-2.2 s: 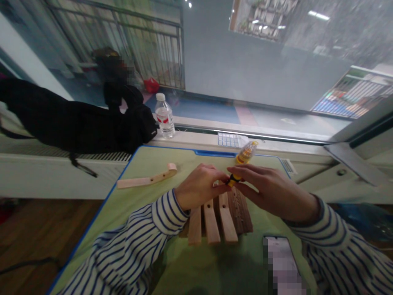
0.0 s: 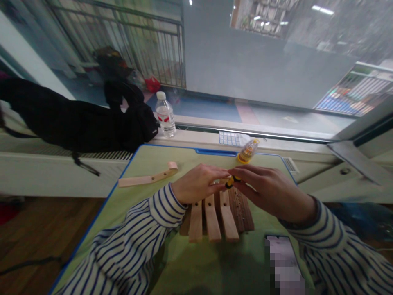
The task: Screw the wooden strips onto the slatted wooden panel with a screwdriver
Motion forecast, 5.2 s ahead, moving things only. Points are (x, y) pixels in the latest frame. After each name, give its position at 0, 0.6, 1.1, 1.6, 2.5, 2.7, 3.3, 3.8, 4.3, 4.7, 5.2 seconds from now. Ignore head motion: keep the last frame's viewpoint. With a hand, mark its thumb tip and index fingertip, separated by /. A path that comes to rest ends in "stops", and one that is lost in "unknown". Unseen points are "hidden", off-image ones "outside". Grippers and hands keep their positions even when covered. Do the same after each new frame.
yellow and black screwdriver: (233, 180) (233, 180) (231, 179) (231, 175) (230, 173) (230, 173) (232, 174) stops
left hand: (228, 187)/(236, 180) (226, 188)/(233, 183) (227, 178)/(224, 181) (225, 177)/(226, 179) (224, 177)/(226, 180) (225, 177)/(227, 178) (231, 187)/(227, 179) (232, 185)/(227, 180) stops
right hand: (237, 185)/(228, 175) (237, 185)/(228, 175) (235, 183)/(227, 175) (234, 178)/(231, 178) (234, 179)/(228, 174) (234, 177)/(227, 172) (233, 181)/(227, 173) (230, 181)/(227, 172) (237, 180)/(229, 173) stops

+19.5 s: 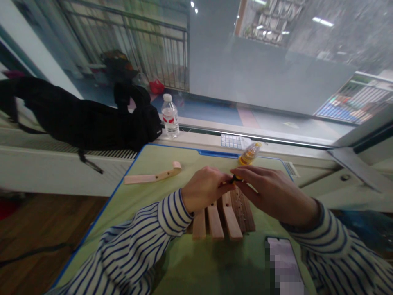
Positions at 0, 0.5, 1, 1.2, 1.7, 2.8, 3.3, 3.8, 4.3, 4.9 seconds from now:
left hand: (236, 187)/(232, 187) (235, 186)/(231, 189) (235, 187)/(232, 186) (235, 187)/(231, 188) (234, 186)/(230, 188) (229, 177)/(231, 174) (229, 176)/(229, 179) (228, 177)/(228, 179) (229, 176)/(227, 180) (229, 176)/(230, 178)
right hand: (240, 184)/(231, 174) (238, 183)/(233, 175) (236, 181)/(233, 173) (237, 185)/(230, 170) (236, 183)/(230, 175) (237, 182)/(231, 174) (235, 176)/(230, 172) (234, 176)/(229, 171) (236, 180)/(227, 173) (233, 179)/(229, 174)

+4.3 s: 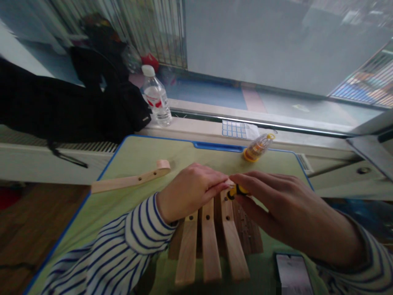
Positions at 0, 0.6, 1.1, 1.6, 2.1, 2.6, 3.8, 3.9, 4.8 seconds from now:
right hand: (242, 199)/(229, 185) (238, 197)/(232, 186) (242, 205)/(222, 183) (241, 202)/(228, 181) (241, 204)/(222, 179) (239, 207)/(226, 191) (243, 205)/(229, 186) (241, 206)/(228, 188) (245, 204)/(228, 185)

